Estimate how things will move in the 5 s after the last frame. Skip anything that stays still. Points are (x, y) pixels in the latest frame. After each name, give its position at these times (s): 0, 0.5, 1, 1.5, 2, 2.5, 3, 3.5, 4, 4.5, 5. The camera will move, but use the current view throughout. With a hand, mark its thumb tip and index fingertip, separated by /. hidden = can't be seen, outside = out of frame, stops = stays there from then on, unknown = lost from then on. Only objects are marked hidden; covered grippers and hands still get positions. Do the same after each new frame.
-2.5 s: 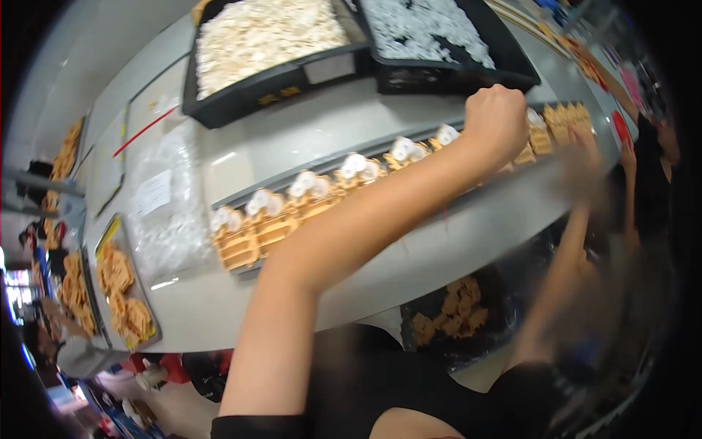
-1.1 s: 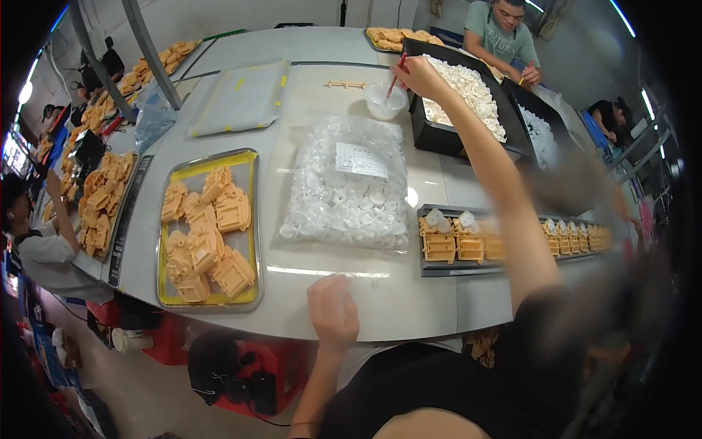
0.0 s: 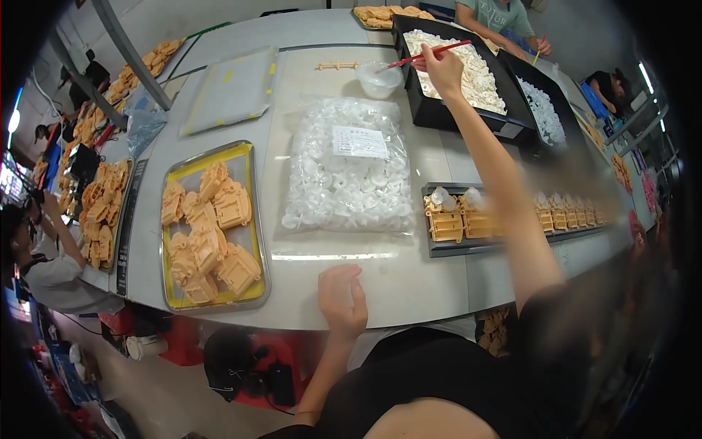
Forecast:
red-handled brush: (422, 56) (512, 181) (503, 241) (531, 245) (531, 247) (552, 246) (566, 232) (574, 193) (583, 214) (582, 201) (596, 222)
left hand: (352, 280)/(356, 270) (425, 277)/(433, 248) (437, 275)/(445, 239) (458, 268)/(470, 235) (470, 264)/(480, 230) (489, 258)/(497, 227) (501, 257)/(510, 229) (500, 256)/(512, 227) (517, 255)/(527, 227) (518, 253)/(527, 225) (528, 253)/(535, 225)
right hand: (422, 44)/(419, 53) (547, 182)/(537, 184) (514, 240)/(508, 238) (535, 245)/(535, 242) (523, 244)/(528, 238) (549, 250)/(553, 241) (548, 223)/(551, 219) (552, 194)/(548, 194) (565, 207)/(559, 205) (563, 199)/(559, 201) (589, 216)/(581, 214)

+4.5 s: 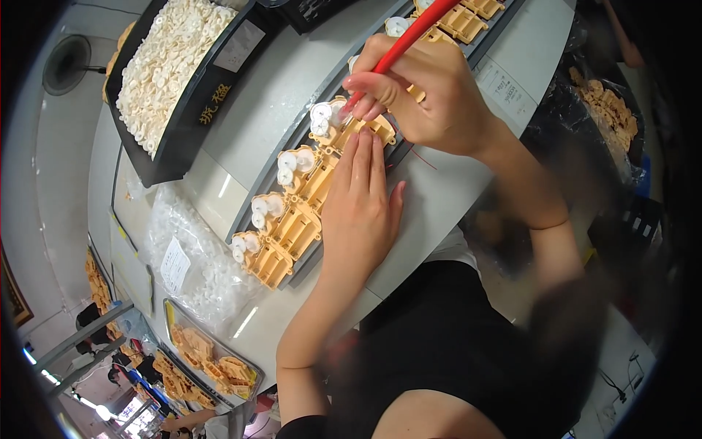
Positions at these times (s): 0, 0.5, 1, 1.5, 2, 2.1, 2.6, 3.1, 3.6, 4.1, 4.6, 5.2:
red-handled brush: (406, 41) (507, 26) (475, 22) (481, 12) (505, 1) outside outside outside outside outside outside outside
left hand: (400, 183)/(377, 136) (414, 173)/(388, 124) (451, 140)/(417, 90) (445, 141)/(414, 89) (482, 101)/(453, 51) (479, 102)/(450, 50) (476, 103)/(449, 52) (498, 69)/(474, 24) (493, 70)/(467, 29) (495, 72)/(472, 27) (513, 51)/(489, 12) (515, 52)/(492, 14)
right hand: (362, 77)/(364, 80) (476, 28)/(457, 33) (451, 45)/(439, 45) (489, 7)/(474, 15) (488, 15)/(478, 12) (473, 9)/(466, 7) outside outside outside outside outside outside

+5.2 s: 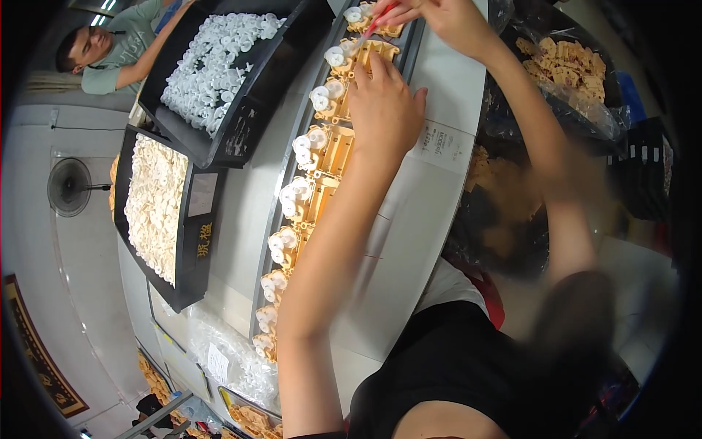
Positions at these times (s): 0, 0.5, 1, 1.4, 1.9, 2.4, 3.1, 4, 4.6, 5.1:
red-handled brush: (385, 11) outside outside outside outside (149, 294) (170, 332) stops
tan housing with white gears: (265, 347) (265, 347) (265, 347) (265, 347) (265, 347) (265, 347) (281, 325) (271, 362) (273, 396) (325, 386)
left hand: (423, 90)/(385, 63) (429, 54)/(391, 28) (425, 49)/(390, 25) (423, 49)/(396, 24) (435, 81)/(412, 49) (285, 374)/(274, 368) (276, 337)/(265, 335) (263, 385)/(256, 372) (279, 408)/(264, 391) (327, 398)/(297, 378)
right hand: outside outside outside outside outside (160, 303)/(158, 299) (493, 179)/(486, 165) (448, 164)/(443, 150) (440, 184)/(440, 160) (464, 184)/(466, 179)

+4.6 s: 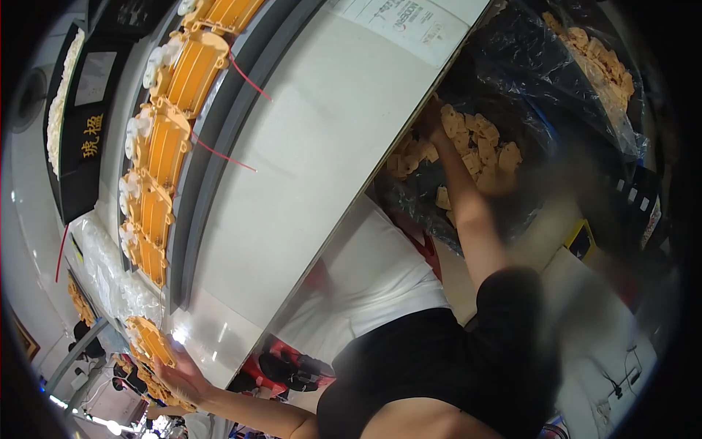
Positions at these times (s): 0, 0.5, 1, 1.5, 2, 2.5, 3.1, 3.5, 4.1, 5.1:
tan housing with white gears: (149, 340) (200, 341) (282, 314) (308, 339) (305, 331) (297, 338) (283, 361) (258, 352) (263, 343) (269, 345)
tan plastic gearbox cover: hidden (447, 130) (453, 148) (335, 357) (295, 337) (287, 343) (274, 362) (249, 357) (251, 349) (257, 351)
left hand: (156, 357)/(145, 331) (202, 358)/(176, 323) (287, 345)/(247, 285) (277, 364)/(277, 291) (292, 351)/(272, 294) (280, 355)/(265, 307) (273, 381)/(256, 336) (228, 377)/(233, 319) (236, 372)/(236, 314) (249, 363)/(238, 326)
right hand: (407, 119)/(415, 92) (435, 128)/(439, 124) (462, 165)/(470, 127) (327, 353)/(311, 310) (293, 332)/(266, 316) (294, 347)/(266, 317) (286, 365)/(267, 347) (290, 361)/(231, 359) (293, 352)/(233, 345) (255, 345)/(240, 326)

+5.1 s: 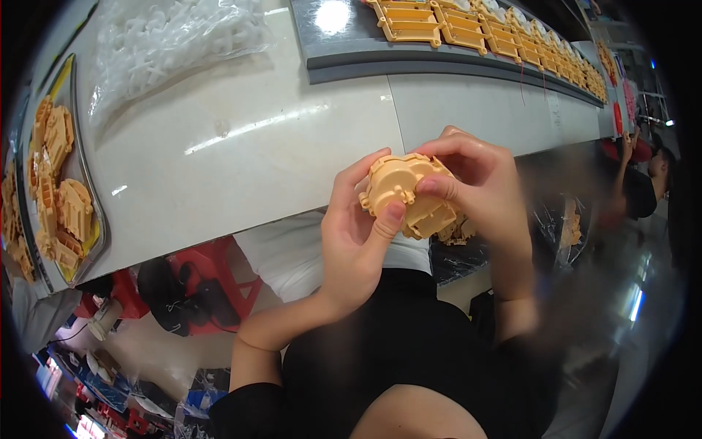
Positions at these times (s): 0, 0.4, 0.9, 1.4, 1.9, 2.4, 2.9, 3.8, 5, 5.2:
tan housing with white gears: (408, 199) (405, 203) (361, 171) (202, 195) (40, 183) hidden hidden hidden hidden hidden
tan housing with white gears: (406, 19) (406, 19) (406, 19) (406, 19) (406, 19) (387, 9) (418, 101) (426, 211) (431, 219) (426, 224)
tan plastic gearbox cover: (409, 194) (406, 198) (361, 178) (203, 202) (42, 185) hidden hidden hidden hidden hidden
left hand: (397, 200)/(384, 155) (386, 210)/(375, 161) (286, 147)/(320, 127) (147, 188)/(175, 150) (30, 183)/(25, 181) (74, 102)/(101, 57) (352, 84)/(380, 60) (420, 194)/(422, 182) (426, 213)/(419, 191) (425, 223)/(414, 193)
right hand: (421, 184)/(414, 154) (412, 196)/(413, 173) (409, 224)/(398, 150) (278, 231)/(246, 226) (233, 153)/(181, 147) (408, 18)/(408, 15) (445, 137)/(446, 119) (424, 168)/(429, 171) (444, 208)/(444, 189) (437, 213)/(438, 199)

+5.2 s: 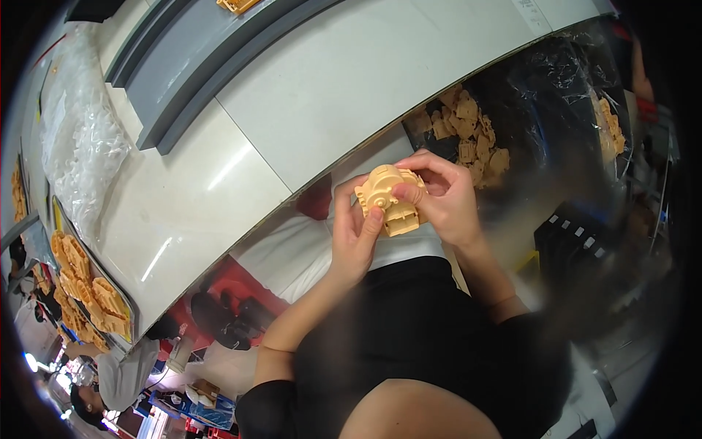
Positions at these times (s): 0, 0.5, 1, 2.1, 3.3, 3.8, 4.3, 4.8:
tan housing with white gears: (391, 204) (364, 214) (346, 220) (319, 256) (86, 279) hidden hidden hidden
tan housing with white gears: (237, 4) (237, 4) (237, 4) (237, 4) (237, 4) outside (221, 8) (402, 177)
tan plastic gearbox cover: (392, 200) (364, 209) (347, 215) (326, 253) (87, 280) hidden hidden hidden
left hand: (378, 209)/(365, 173) (345, 222)/(338, 185) (319, 235)/(310, 191) (292, 233)/(321, 213) (78, 281)/(77, 270) (65, 307)/(61, 302) (128, 200)/(191, 78) (392, 167)/(412, 136)
right hand: (392, 190)/(392, 171) (373, 208)/(376, 182) (365, 222)/(368, 198) (356, 267)/(326, 262) (457, 115)/(451, 88) outside (293, 7)/outside (496, 145)/(496, 147)

